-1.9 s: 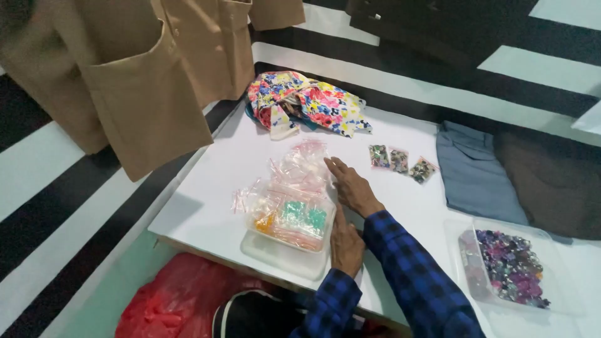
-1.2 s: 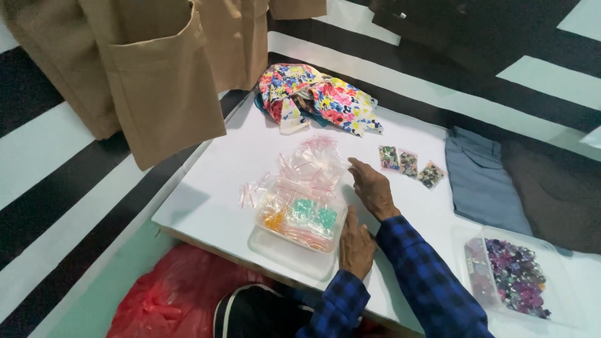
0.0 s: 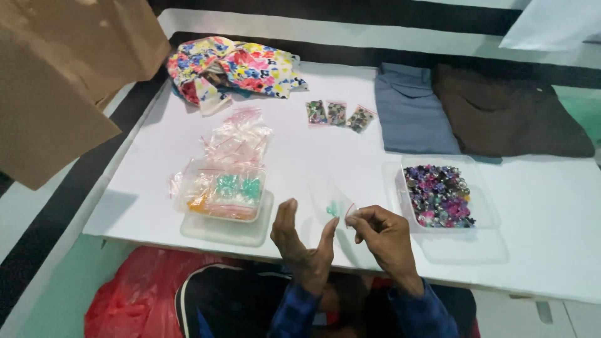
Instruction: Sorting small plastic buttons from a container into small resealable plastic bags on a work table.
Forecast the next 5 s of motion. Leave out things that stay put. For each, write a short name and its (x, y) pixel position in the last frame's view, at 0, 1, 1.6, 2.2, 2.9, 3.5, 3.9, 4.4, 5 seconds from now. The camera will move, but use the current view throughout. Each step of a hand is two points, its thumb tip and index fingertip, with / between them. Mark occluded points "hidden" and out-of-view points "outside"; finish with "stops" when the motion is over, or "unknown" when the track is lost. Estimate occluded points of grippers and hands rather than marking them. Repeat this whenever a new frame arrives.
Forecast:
small clear resealable bag: (336, 202) (341, 251) (346, 268) (335, 266) (312, 224) (314, 218) (320, 212) (308, 208) (315, 210)
left hand: (335, 218)/(292, 205) (334, 256)/(337, 231) (348, 299)/(345, 274) (323, 269)/(324, 267) (305, 228)/(306, 218) (312, 214)/(314, 208) (320, 214)/(321, 205) (304, 207)/(303, 198) (314, 208)/(315, 200)
right hand: (347, 218)/(349, 221) (354, 271)/(346, 258) (364, 291)/(350, 275) (357, 283)/(342, 264) (344, 210)/(344, 199) (352, 204)/(350, 198) (327, 204)/(324, 192) (338, 210)/(334, 196) (329, 203)/(324, 191)

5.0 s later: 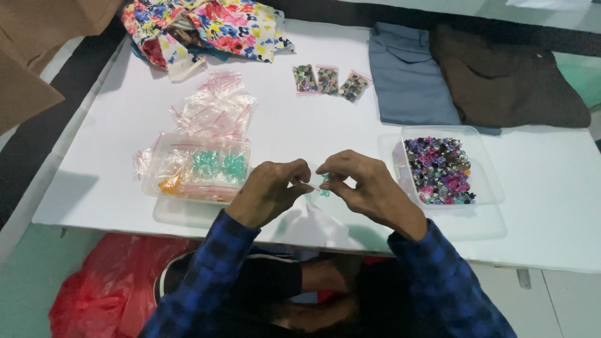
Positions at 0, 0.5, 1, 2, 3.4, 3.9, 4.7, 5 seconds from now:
small clear resealable bag: (308, 192) (300, 189) (306, 189) (301, 186) (322, 197) (308, 181) (201, 156) (196, 164)
bunch of teal buttons: (325, 189) (325, 187) (323, 190) (297, 194) (318, 207) (310, 190) (197, 158) (189, 160)
left hand: (306, 189)/(307, 180) (291, 185)/(293, 175) (297, 187)/(298, 178) (290, 183)/(290, 177) (318, 192)/(310, 182) (280, 173)/(275, 180) (161, 185)/(126, 175) (166, 181)/(161, 180)
right hand: (325, 185)/(319, 171) (337, 190)/(328, 175) (343, 179)/(334, 172) (329, 182)/(325, 173) (323, 194)/(316, 187) (315, 197)/(314, 186) (183, 151)/(178, 135) (186, 157)/(179, 150)

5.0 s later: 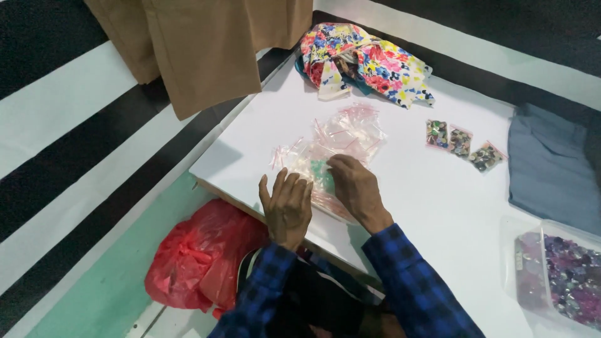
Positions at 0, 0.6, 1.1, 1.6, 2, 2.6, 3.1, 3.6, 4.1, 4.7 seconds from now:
left hand: (312, 183)/(306, 180) (312, 183)/(304, 180) (314, 190)/(311, 180) (328, 189)/(333, 182) (507, 263)/(518, 260) (563, 294)/(569, 297) (556, 305)/(551, 299) (554, 292)/(548, 286) (576, 279)/(579, 273) (572, 269)/outside
right hand: (331, 169)/(328, 161) (326, 181)/(319, 169) (334, 173)/(328, 166) (369, 182)/(371, 176) (564, 263)/(556, 252) (586, 294)/(577, 284) outside outside/(598, 316) outside outside

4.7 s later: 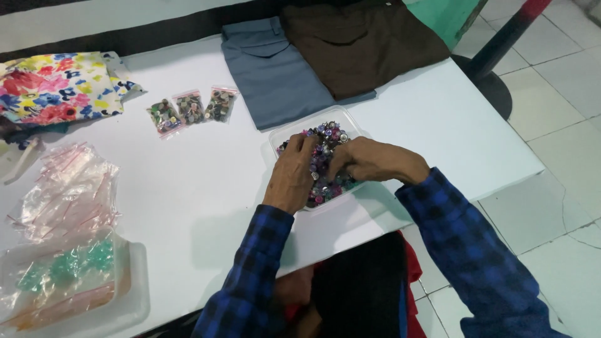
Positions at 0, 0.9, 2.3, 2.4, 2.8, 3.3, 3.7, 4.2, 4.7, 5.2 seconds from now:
left hand: (299, 165)/(318, 142) (310, 170)/(316, 155) (322, 169)/(327, 171) (321, 174)/(325, 174) (322, 167)/(325, 166) (323, 160)/(324, 152) (320, 159)/(324, 149) (308, 140)/(311, 134) (304, 149)/(309, 143) (312, 159)/(315, 144)
right hand: (347, 168)/(329, 179) (329, 162)/(318, 155) (332, 138)/(328, 132) (332, 139)/(328, 132) (332, 139)/(327, 132) (333, 139)/(326, 129) (332, 142)/(324, 133) (333, 166)/(322, 168) (327, 168)/(318, 165) (322, 154)/(313, 147)

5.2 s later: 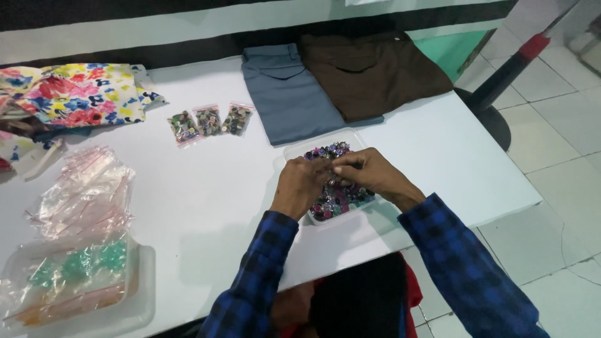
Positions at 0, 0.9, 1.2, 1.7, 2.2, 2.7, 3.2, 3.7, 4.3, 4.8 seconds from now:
teal button: hidden (258, 220) (230, 239) (229, 236) (232, 235) stops
teal button: hidden (267, 220) (235, 237) (236, 234) (238, 234) stops
left hand: (323, 175)/(327, 162) (259, 226)/(256, 219) (230, 244)/(228, 236) (228, 240)/(226, 235) (235, 232)/(226, 217) (326, 207)/(340, 198) (319, 209)/(333, 200) (322, 191)/(333, 186) (307, 194)/(321, 188) (314, 194)/(315, 197)
right hand: (334, 171)/(325, 164) (263, 230)/(258, 217) (234, 244)/(228, 238) (232, 238)/(228, 230) (278, 226)/(274, 216) (360, 197)/(358, 195) (362, 176)/(335, 171) (357, 171)/(341, 165) (345, 188)/(321, 182) (338, 193)/(324, 186)

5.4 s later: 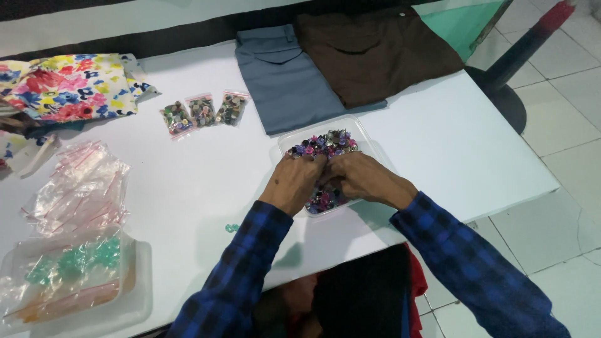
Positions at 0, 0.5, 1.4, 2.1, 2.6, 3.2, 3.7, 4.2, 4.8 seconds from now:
teal button: hidden hidden (292, 170) (223, 240) (225, 236) (224, 236) (222, 239) hidden hidden
teal button: hidden hidden (295, 173) (232, 239) (230, 236) (234, 237) (233, 240) hidden hidden
left hand: (308, 173)/(321, 167) (304, 176)/(311, 163) (295, 175)/(293, 169) (224, 246)/(222, 238) (227, 243)/(221, 232) (225, 244)/(218, 229) (220, 242)/(214, 229) (308, 194)/(313, 191) (308, 186)/(316, 190)
right hand: (331, 183)/(323, 183) (337, 182)/(330, 177) (300, 172)/(292, 163) (235, 239)/(234, 233) (231, 239)/(232, 223) (235, 241)/(237, 220) (254, 246)/(252, 225) (336, 197)/(310, 208) (344, 191)/(320, 198)

